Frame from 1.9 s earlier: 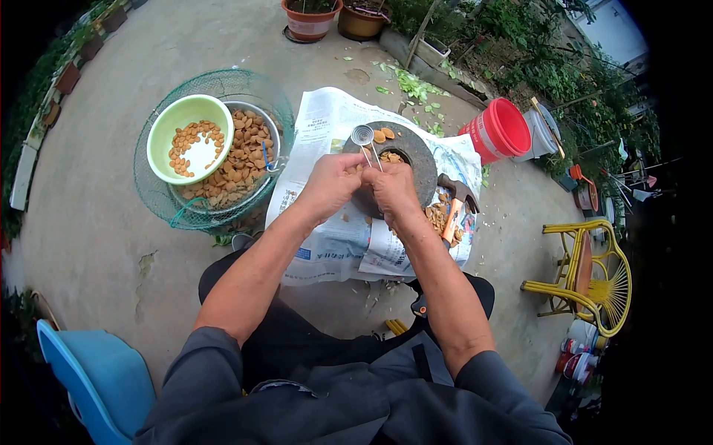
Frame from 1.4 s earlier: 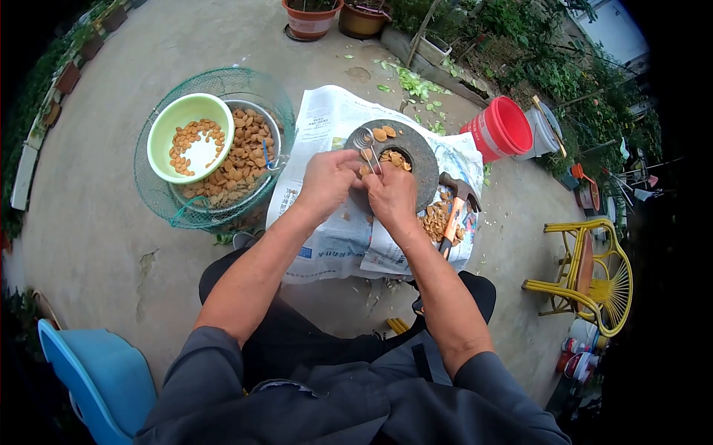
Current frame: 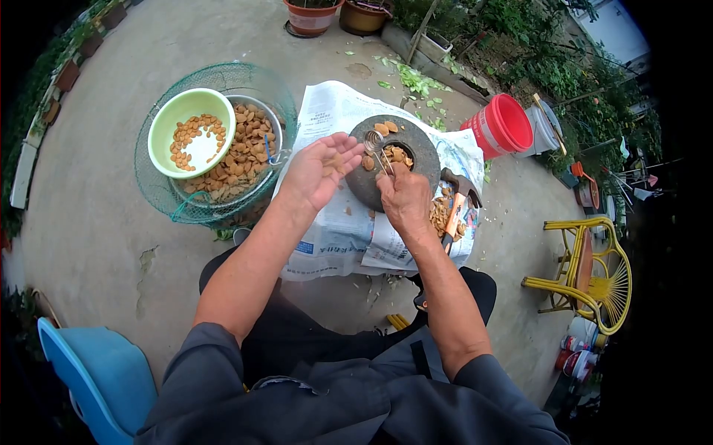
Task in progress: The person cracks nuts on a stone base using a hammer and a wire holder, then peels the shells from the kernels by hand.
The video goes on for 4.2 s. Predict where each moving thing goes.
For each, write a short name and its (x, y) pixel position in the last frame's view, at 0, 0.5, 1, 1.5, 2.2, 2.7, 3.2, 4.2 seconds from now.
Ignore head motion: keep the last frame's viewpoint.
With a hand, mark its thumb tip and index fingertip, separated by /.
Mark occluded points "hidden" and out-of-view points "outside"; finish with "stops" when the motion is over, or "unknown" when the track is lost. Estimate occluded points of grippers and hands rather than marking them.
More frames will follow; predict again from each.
wire holder with spiral end: (378, 151) (362, 144) (410, 131) (372, 147) (407, 162) (369, 155) (418, 116) (384, 135)
brown unshelled nut: hidden hidden hidden (348, 183) (375, 179) stops
left hand: (335, 147)/(346, 137) (338, 145)/(351, 130) (329, 140)/(354, 130) (344, 149)/(365, 145) (339, 145)/(358, 144) (358, 159)/(390, 161) (353, 163)/(363, 149) (369, 165)/(371, 169)
right hand: (385, 174)/(391, 176) (362, 173)/(366, 160) (403, 159)/(402, 153) (368, 177)/(368, 164) (398, 187)/(400, 186) (370, 189)/(377, 181) (412, 137)/(415, 143) (382, 171)/(382, 163)

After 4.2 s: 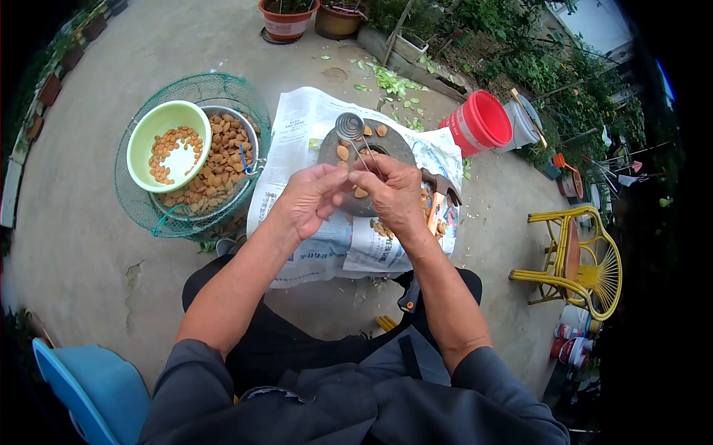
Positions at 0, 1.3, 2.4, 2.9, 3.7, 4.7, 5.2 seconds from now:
wire holder with spiral end: (355, 139) (378, 146) (407, 133) (367, 160) (409, 147) (371, 341) (294, 316)
brown unshelled nut: (344, 167) (392, 140) stops
brown unshelled nut: hidden (361, 181) (401, 152) stops
brown unshelled nut: hidden hidden (306, 178) (341, 180) (403, 171) stops
left hand: (342, 170)/(344, 174) (348, 171)/(359, 186) (305, 160)/(313, 152) (321, 162)/(347, 150) (318, 155)/(349, 154) (386, 360)/(395, 349) (308, 340)/(314, 341)
right hand: (354, 176)/(355, 168) (373, 181)/(375, 173) (402, 152)/(407, 156) (366, 191)/(373, 177) (404, 169)/(411, 165) (389, 357)/(378, 360) (390, 339)/(383, 334)

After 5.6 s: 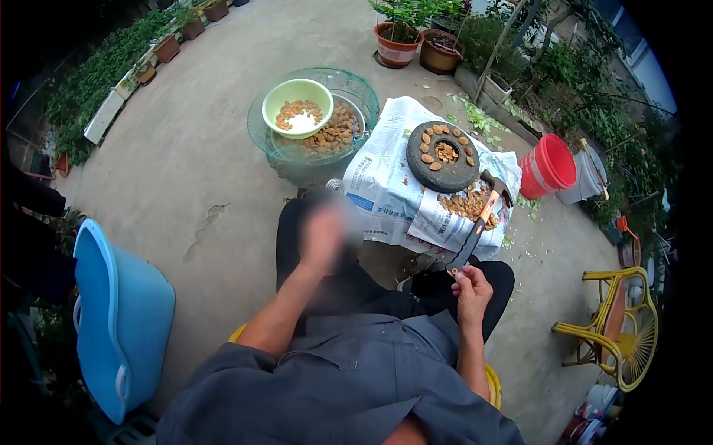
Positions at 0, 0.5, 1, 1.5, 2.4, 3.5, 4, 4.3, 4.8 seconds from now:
wire holder with spiral end: (333, 189) (428, 217) (444, 218) (445, 231) (455, 235) (448, 240) (448, 242) (460, 247) (465, 249)
brown unshelled nut: hidden hidden hidden hidden hidden hidden (452, 151) (473, 166) (471, 167)
left hand: (341, 212)/(348, 220) (424, 222)/(434, 229) (360, 135)/(363, 128) (346, 144)/(351, 145) (345, 145)/(341, 147) (344, 114)/(347, 116) (451, 153)/(455, 146) (470, 171)/(474, 165) (464, 167)/(467, 161)
right hand: (460, 273)/(460, 268) (414, 246)/(410, 239) (428, 242)/(424, 242) (433, 247)/(429, 254) (443, 252)/(438, 255) (436, 258)/(433, 261) (442, 262)/(437, 264) (454, 267)/(449, 268) (459, 269)/(454, 270)

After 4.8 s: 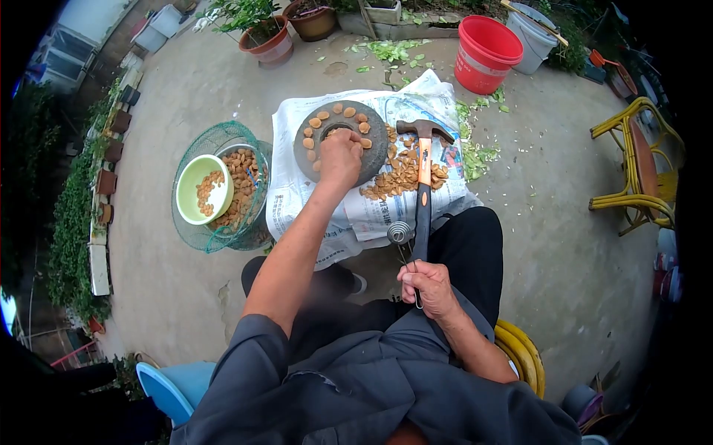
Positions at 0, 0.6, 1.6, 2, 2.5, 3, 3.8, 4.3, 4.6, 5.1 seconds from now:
wire holder with spiral end: (403, 247) (401, 249) (402, 248) (401, 248) (403, 249) (402, 248) (400, 249) (400, 248) (399, 248) (398, 218)
brown unshelled nut: hidden hidden hidden hidden hidden (310, 158) (330, 162) (342, 164) stops
left hand: (358, 148)/(358, 138) (359, 147)/(360, 144) (356, 139)/(357, 136) (347, 149)/(354, 148) (355, 162)/(353, 153) (312, 159)/(315, 148) (330, 182)/(330, 168) (343, 169)/(345, 163) (339, 168)/(339, 155) (370, 242)/(379, 258)
right hand: (406, 275)/(401, 279) (404, 276)/(399, 279) (405, 275)/(399, 279) (403, 275)/(397, 279) (403, 275)/(399, 279) (404, 276)/(398, 279) (403, 277)/(398, 280) (402, 277)/(398, 279) (402, 277)/(398, 279) (394, 245)/(388, 246)

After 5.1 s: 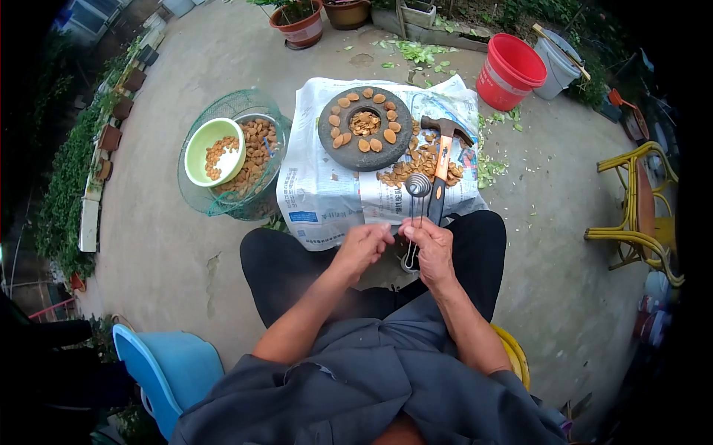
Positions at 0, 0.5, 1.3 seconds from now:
wire holder with spiral end: (417, 204) (385, 214) (221, 124)
left hand: (385, 224)/(391, 242) (375, 248)/(378, 261) (224, 147)/(234, 150)
right hand: (409, 229)/(402, 230) (380, 238)/(373, 236) (445, 243)/(448, 233)

